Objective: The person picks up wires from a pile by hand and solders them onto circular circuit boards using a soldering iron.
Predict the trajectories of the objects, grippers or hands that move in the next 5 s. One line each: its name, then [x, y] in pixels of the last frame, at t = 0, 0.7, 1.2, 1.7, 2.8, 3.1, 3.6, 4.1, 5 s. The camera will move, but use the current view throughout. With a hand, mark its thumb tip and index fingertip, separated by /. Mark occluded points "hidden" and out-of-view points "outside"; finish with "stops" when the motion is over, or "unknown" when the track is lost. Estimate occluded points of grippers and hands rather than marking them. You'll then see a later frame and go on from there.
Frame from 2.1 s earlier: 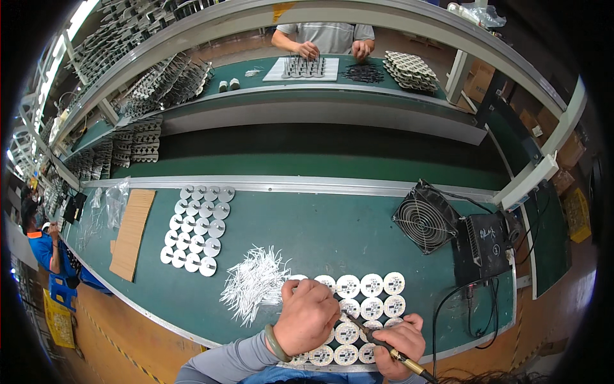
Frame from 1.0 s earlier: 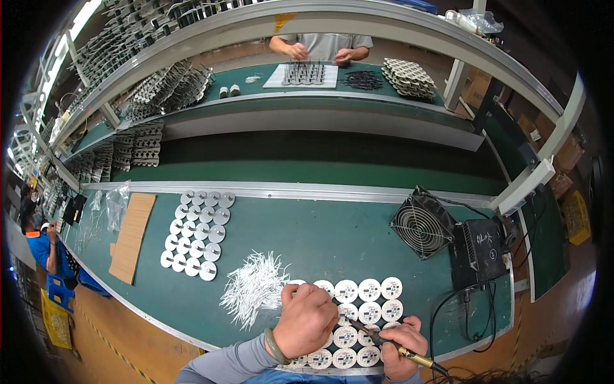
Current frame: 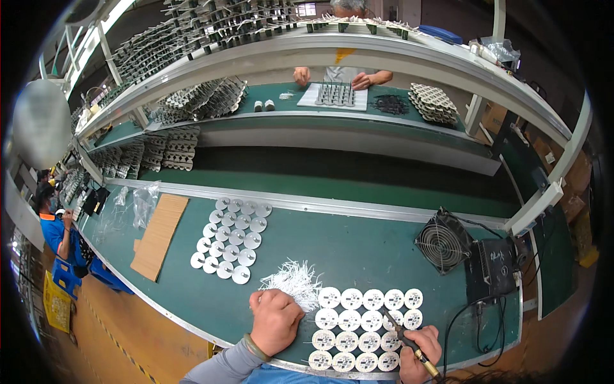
soldering iron: [411, 345] [383, 335] [373, 329] [378, 337] [395, 373] [395, 372] [396, 372] [402, 369] [405, 360]
short white wire: hidden [297, 298] [335, 325] [354, 340] [359, 342] [358, 341] [358, 342] [357, 341] hidden
left hand: [298, 315]/[298, 315] [294, 298]/[297, 301] [324, 325]/[325, 322] [342, 345]/[350, 342] [352, 346]/[354, 341] stops
right hand: [393, 352]/[407, 333] [355, 342]/[362, 327] [346, 337]/[355, 326] [357, 346]/[364, 335] [386, 376]/[397, 370] [386, 377]/[400, 368] [385, 376]/[401, 369] [385, 370]/[395, 356] [399, 359]/[400, 346]

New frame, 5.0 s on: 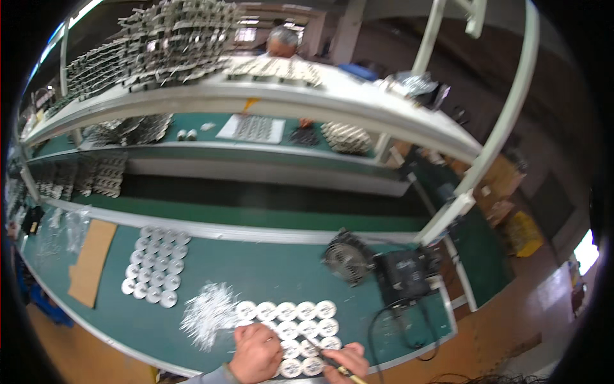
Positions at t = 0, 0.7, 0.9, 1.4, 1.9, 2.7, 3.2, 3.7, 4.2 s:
soldering iron: [334, 364] hidden hidden hidden [345, 342] [336, 339] [337, 343] [296, 350] [312, 357]
short white wire: hidden hidden hidden hidden hidden [204, 294] [198, 300] [272, 357] [291, 360]
left hand: [279, 354]/[280, 351] [288, 346]/[284, 345] [292, 349]/[285, 345] [289, 348]/[285, 345] [222, 338]/[224, 333] [205, 307]/[206, 307] [200, 306]/[199, 305] [266, 359]/[265, 359] [283, 367]/[284, 364]
right hand: [327, 364]/[325, 352] [320, 347]/[324, 335] [317, 346]/[319, 334] [320, 346]/[324, 332] [333, 347]/[334, 338] [326, 351]/[327, 339] [328, 356]/[329, 342] [279, 361]/[283, 346] [297, 366]/[299, 355]

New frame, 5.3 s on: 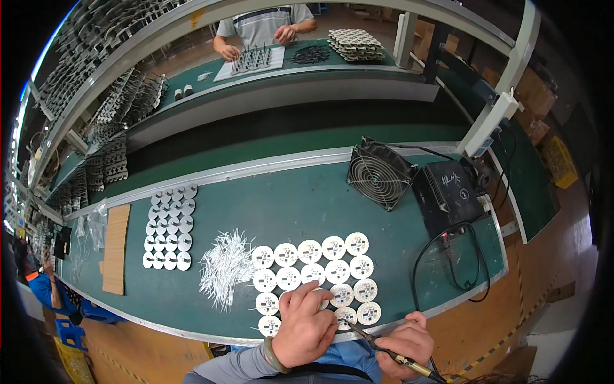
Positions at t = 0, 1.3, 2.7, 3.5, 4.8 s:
soldering iron: [390, 352] [396, 341] [377, 327] [347, 303] [386, 328]
short white wire: [341, 321] [339, 319] [307, 326] hidden hidden
short white wire: hidden hidden hidden [312, 313] [336, 296]
left hand: [332, 327]/[333, 324] [331, 329]/[332, 326] [244, 276]/[243, 273] [302, 316]/[303, 313] [328, 307]/[329, 302]
right hand: [374, 356]/[376, 343] [385, 343]/[386, 334] [372, 336]/[378, 314] [326, 317]/[330, 303] [373, 332]/[380, 317]

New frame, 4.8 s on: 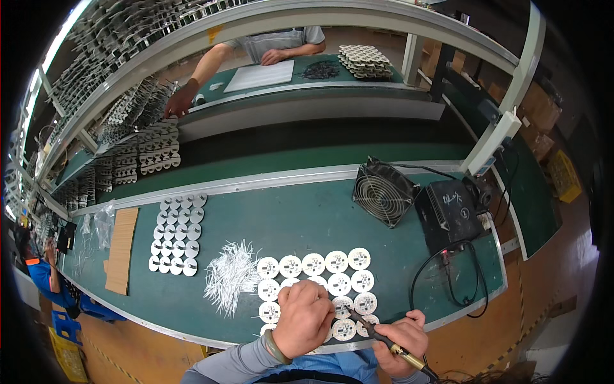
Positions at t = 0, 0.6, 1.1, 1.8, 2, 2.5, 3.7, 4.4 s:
soldering iron: [384, 340] [381, 342] [381, 342] [377, 346] [383, 340] [385, 339] [378, 332] [347, 316]
right hand: [371, 343]/[379, 329] [366, 343]/[372, 331] [367, 343]/[373, 331] [364, 345]/[369, 333] [370, 342]/[375, 331] [371, 342]/[378, 330] [367, 336]/[373, 321] [329, 328]/[332, 316]

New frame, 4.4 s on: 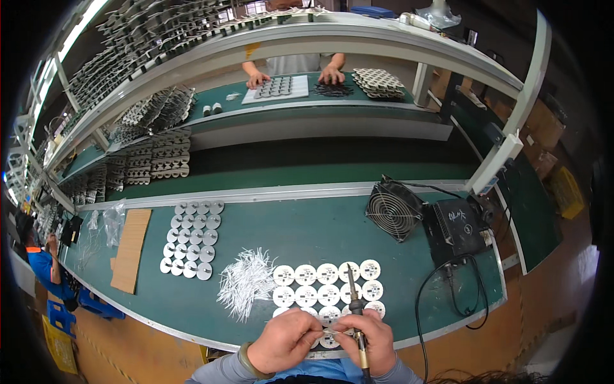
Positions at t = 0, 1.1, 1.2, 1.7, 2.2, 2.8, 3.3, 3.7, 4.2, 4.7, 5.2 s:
soldering iron: [358, 322] [359, 322] [359, 321] [394, 329] [389, 329] [385, 328] [392, 318] [394, 319] [397, 321] [395, 315] [388, 318]
short white wire: [327, 330] [335, 327] [335, 327] [343, 302] [347, 296] stops
left hand: [317, 334]/[316, 332] [326, 332]/[329, 327] [326, 332]/[330, 327] [334, 307]/[337, 306] [337, 300]/[340, 299] [338, 300]/[340, 299] [337, 298]/[338, 300] [336, 299]/[338, 300] [313, 291]/[316, 293] [235, 302]/[233, 300] [250, 293]/[249, 294]
right hand: [340, 333]/[344, 321] [339, 332]/[344, 321] [339, 331]/[345, 321] [379, 329]/[388, 314] [372, 328]/[380, 316] [370, 328]/[377, 317] [382, 320]/[386, 309] [385, 321]/[390, 311] [387, 322]/[394, 311] [388, 318]/[394, 308] [382, 319]/[388, 310]

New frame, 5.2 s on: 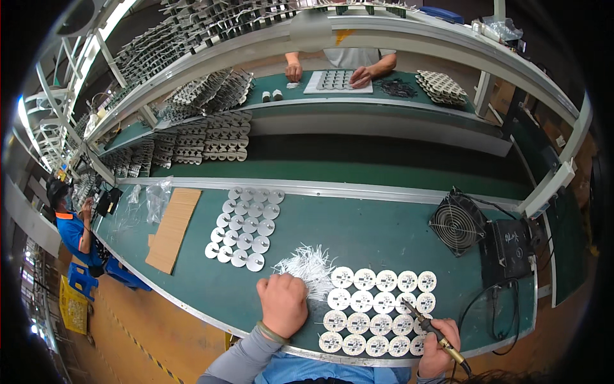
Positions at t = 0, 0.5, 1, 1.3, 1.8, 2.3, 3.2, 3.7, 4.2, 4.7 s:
soldering iron: [434, 332] [441, 316] [424, 288] [418, 287] [417, 295] [437, 296] [445, 302] [438, 313] stops
short white wire: hidden [314, 279] [382, 291] [397, 289] [399, 291] [402, 300] [393, 289] [399, 286] stops
left hand: [301, 290]/[299, 291] [319, 283]/[319, 285] [370, 293]/[370, 292] [396, 301]/[397, 296] [398, 299]/[397, 296] [390, 300]/[389, 299] [387, 293]/[390, 290] [391, 289]/[394, 287] stops
right hand: [428, 333]/[434, 324] [423, 325]/[428, 314] [397, 303]/[404, 289] [396, 296]/[406, 279] [388, 302]/[403, 288] [410, 304]/[422, 293] [426, 303]/[432, 291] [430, 314]/[436, 306] stops

